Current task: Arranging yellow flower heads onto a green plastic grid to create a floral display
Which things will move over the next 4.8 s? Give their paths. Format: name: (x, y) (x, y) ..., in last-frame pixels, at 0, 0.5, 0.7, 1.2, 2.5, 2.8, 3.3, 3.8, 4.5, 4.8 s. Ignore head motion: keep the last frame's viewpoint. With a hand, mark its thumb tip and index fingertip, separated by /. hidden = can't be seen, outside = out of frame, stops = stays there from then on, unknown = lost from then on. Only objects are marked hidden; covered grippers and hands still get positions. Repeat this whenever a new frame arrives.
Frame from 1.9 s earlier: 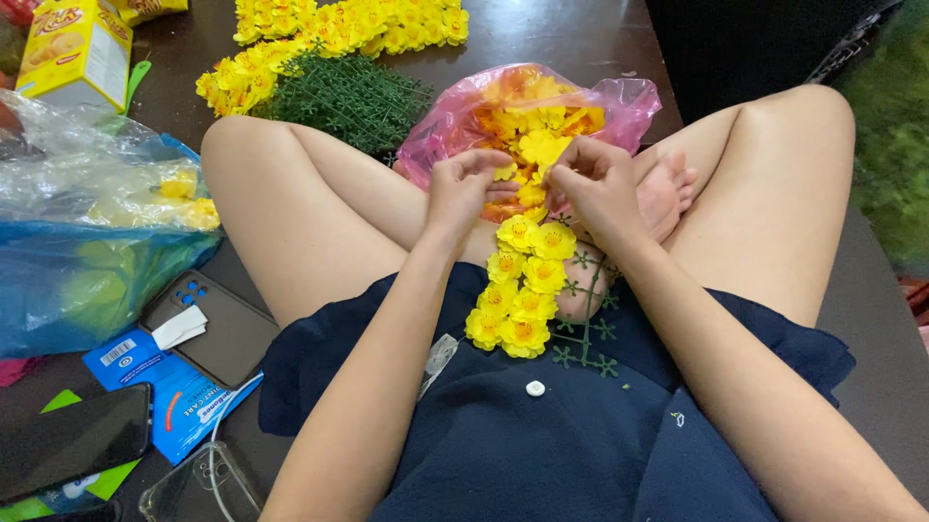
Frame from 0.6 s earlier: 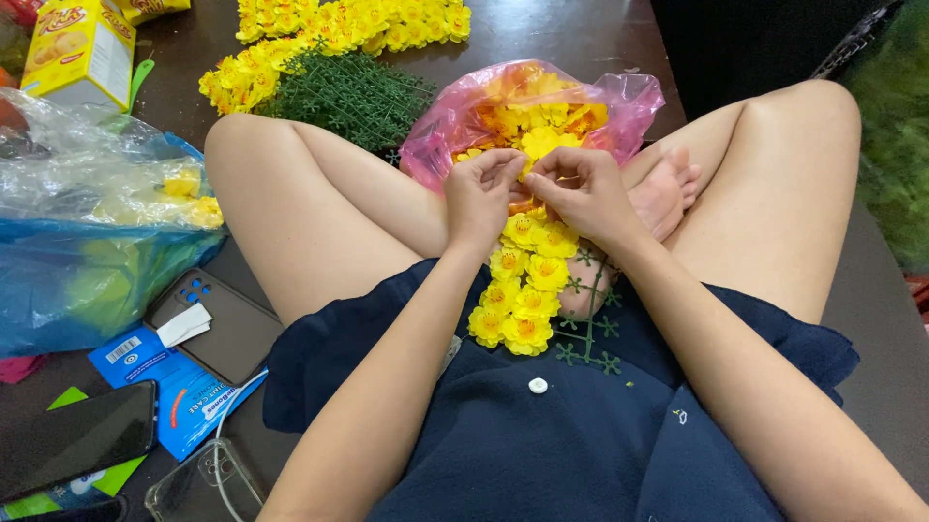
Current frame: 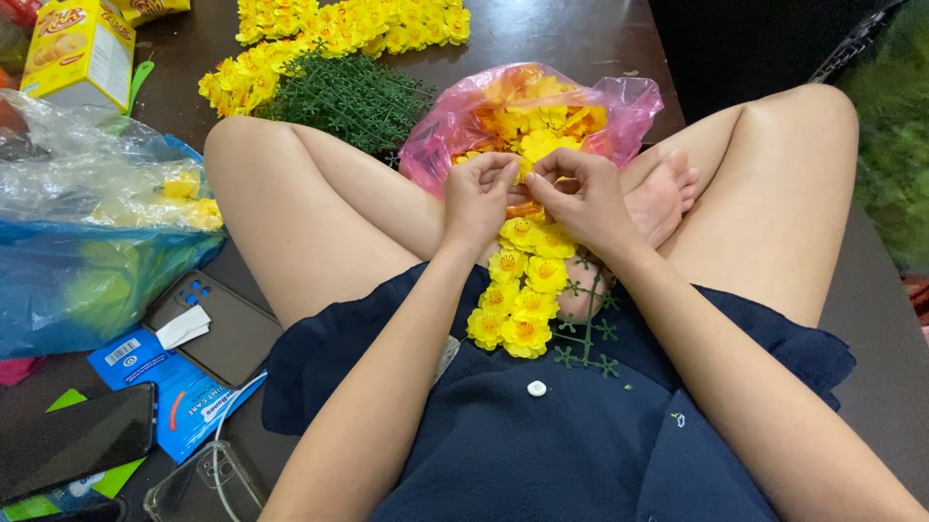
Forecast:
yellow flower head: (524, 173) (523, 172) (524, 173) (525, 173) (579, 144) (551, 157) (542, 162) (542, 162) (553, 156) (555, 157)
left hand: (520, 161)/(523, 155) (517, 163)/(524, 158) (517, 165)/(524, 160) (516, 168)/(526, 162) (563, 153)/(559, 145) (542, 165)/(547, 156) (544, 150)/(542, 149) (546, 150)/(545, 147) (547, 141)/(555, 149) (548, 142)/(553, 153)
right hand: (527, 175)/(527, 176) (527, 175)/(528, 176) (526, 176)/(528, 178) (526, 174)/(532, 177) (579, 135)/(574, 130) (554, 161)/(556, 137) (548, 169)/(551, 154) (547, 169)/(554, 155) (542, 163)/(561, 144) (538, 162)/(547, 152)

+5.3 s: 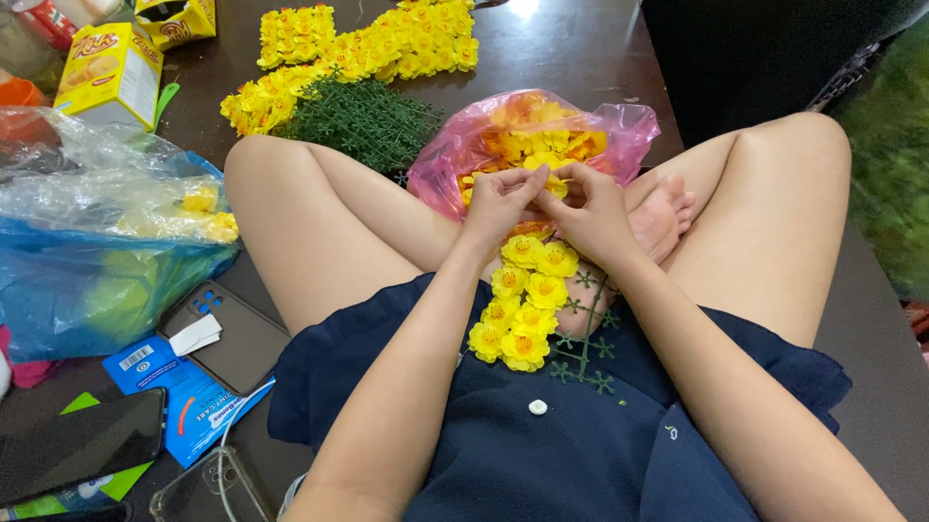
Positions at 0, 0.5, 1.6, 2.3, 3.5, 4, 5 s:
yellow flower head: (553, 183) (547, 186) (578, 175) (582, 175) (540, 186) (549, 178) (580, 174)
left hand: (552, 165)/(554, 177) (528, 151)/(535, 177) (526, 176)/(500, 158) (524, 160)/(509, 159) (535, 161)/(536, 163) (545, 167)/(546, 166) (571, 241)/(572, 230)
right hand: (535, 192)/(545, 179) (540, 189)/(540, 181) (571, 172)/(571, 162) (563, 181)/(582, 155) (538, 192)/(548, 176) (550, 183)/(564, 174) (571, 174)/(573, 163)

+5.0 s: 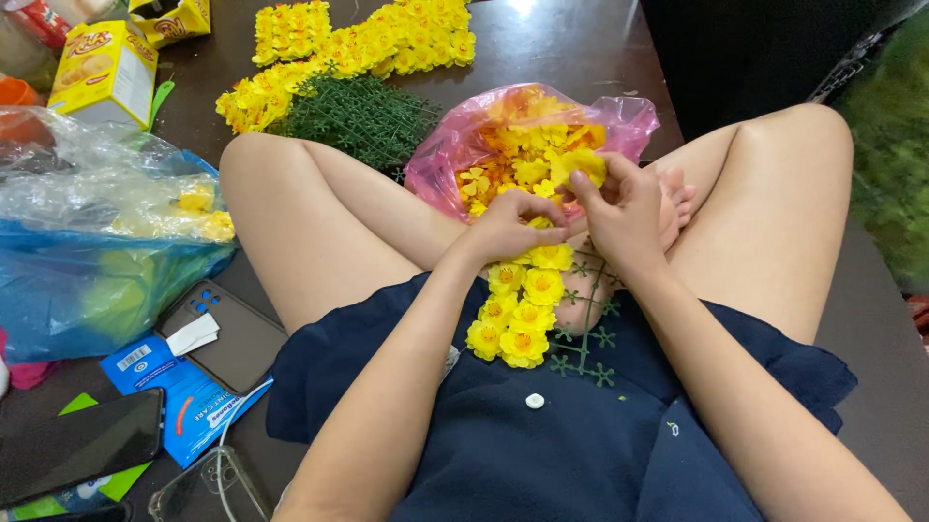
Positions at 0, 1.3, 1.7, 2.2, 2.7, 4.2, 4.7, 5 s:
pink plastic bag of petals: (530, 148) (530, 148) (530, 148) (530, 148) (530, 148) (531, 148) (537, 142) (527, 89)
green plastic grid with yellow flowers: (543, 302) (544, 285) (544, 285) (544, 285) (543, 285) (549, 261) (555, 186) (573, 137)
yellow flower head: (579, 168) (544, 208) (543, 208) (545, 210) (543, 212) (551, 184) (569, 105) (580, 58)
left hand: (570, 237)/(572, 225) (533, 201)/(542, 190) (534, 192)/(542, 183) (532, 202)/(545, 185) (532, 205)/(541, 195) (476, 149)/(439, 125) (451, 124)/(444, 122) (432, 58)/(430, 62)
right hand: (570, 169)/(572, 157) (545, 209)/(557, 199) (543, 212)/(556, 199) (545, 211)/(553, 202) (545, 213)/(553, 205) (569, 164)/(576, 165) (605, 139)/(609, 128) (614, 49)/(624, 53)

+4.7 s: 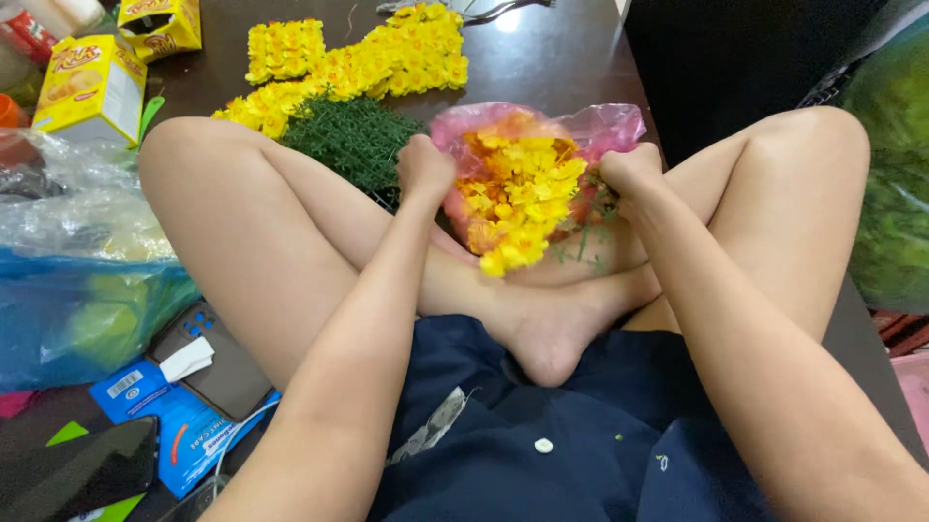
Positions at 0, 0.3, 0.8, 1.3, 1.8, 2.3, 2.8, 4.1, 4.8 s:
pink plastic bag of petals: (525, 171) (517, 123) (536, 25) (565, 19) (562, 129) (545, 129) (536, 129) (548, 129) (549, 124)
green plastic grid with yellow flowers: (544, 215) (563, 173) (624, 75) (656, 95) (624, 213) (611, 227) (600, 229) (617, 197) (613, 204)
yellow flower head: (558, 145) (566, 97) outside outside (630, 131) (616, 144) (607, 149) (654, 120) (641, 122)
left hand: (443, 154)/(436, 152) (426, 93)/(423, 96) (400, 1)/(406, 5) outside (510, 126)/(478, 132) (472, 301)/(461, 297) (476, 237)/(469, 226) (540, 281)/(552, 250) (544, 277)/(555, 244)
right hand: (591, 171)/(594, 160) (600, 92)/(609, 96) outside outside (658, 122)/(653, 127) (632, 136)/(634, 134) (631, 144)/(632, 134) (649, 113)/(653, 132) (644, 122)/(659, 136)

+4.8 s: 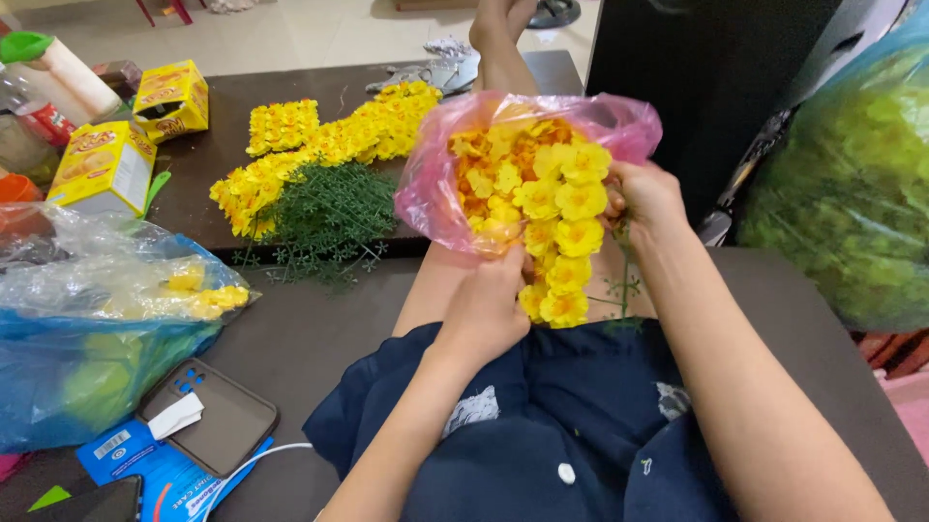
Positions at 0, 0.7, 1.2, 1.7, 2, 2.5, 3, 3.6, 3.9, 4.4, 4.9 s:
pink plastic bag of petals: (515, 171) (539, 165) (525, 171) stops
green plastic grid with yellow flowers: (579, 238) (562, 325) (540, 367) stops
yellow flower head: (585, 162) (571, 237) (526, 297) stops
small yellow flower piece: hidden hidden hidden hidden hidden hidden hidden hidden hidden (551, 149) (525, 225)
left hand: (518, 307)/(525, 275) (495, 210)/(487, 201) (489, 237)/(477, 226) (479, 235)/(471, 228) (480, 236)/(473, 228) (494, 234)/(489, 210) (515, 168)/(517, 149) (506, 164)/(502, 148) (502, 174)/(493, 162) (520, 205)/(506, 181) (526, 219)/(528, 210)
right hand: (601, 165)/(615, 177) (588, 245)/(582, 212) (542, 180)/(527, 169) (525, 187)/(529, 161) (529, 185)/(535, 181) (583, 168)/(585, 165) (576, 177)/(565, 151) (542, 164)/(537, 157) (543, 159)/(543, 147) (541, 145)/(549, 132) (519, 226)/(541, 214)

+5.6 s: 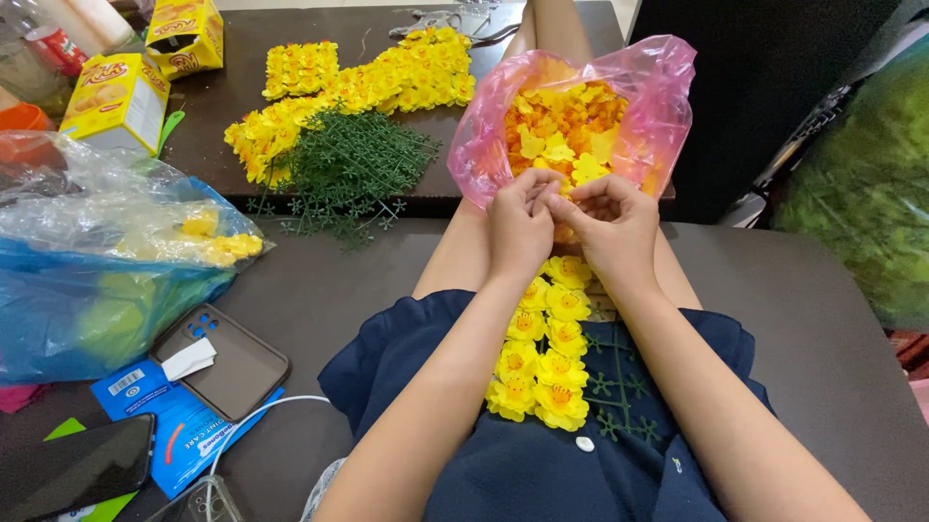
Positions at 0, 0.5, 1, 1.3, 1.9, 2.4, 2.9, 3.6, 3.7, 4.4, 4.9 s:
small yellow flower piece: (560, 190) (562, 188) (560, 186) (561, 185) (562, 184) (564, 187) (565, 185) (560, 182) (561, 183) (568, 172) (565, 180)
left hand: (549, 180)/(562, 175) (549, 183)/(567, 178) (550, 181)/(567, 174) (549, 186)/(567, 179) (549, 181)/(570, 178) (555, 182)/(577, 180) (558, 186)/(581, 181) (559, 193)/(579, 177) (556, 194)/(572, 177) (566, 192)/(557, 187) (572, 214)/(579, 202)
right hand: (545, 195)/(571, 191) (550, 189)/(575, 190) (553, 184)/(575, 188) (556, 177)/(575, 184) (552, 185)/(572, 188) (551, 185)/(575, 189) (555, 188)/(580, 189) (564, 180)/(577, 163) (568, 179)/(572, 168) (582, 174)/(586, 157) (576, 171)/(578, 159)

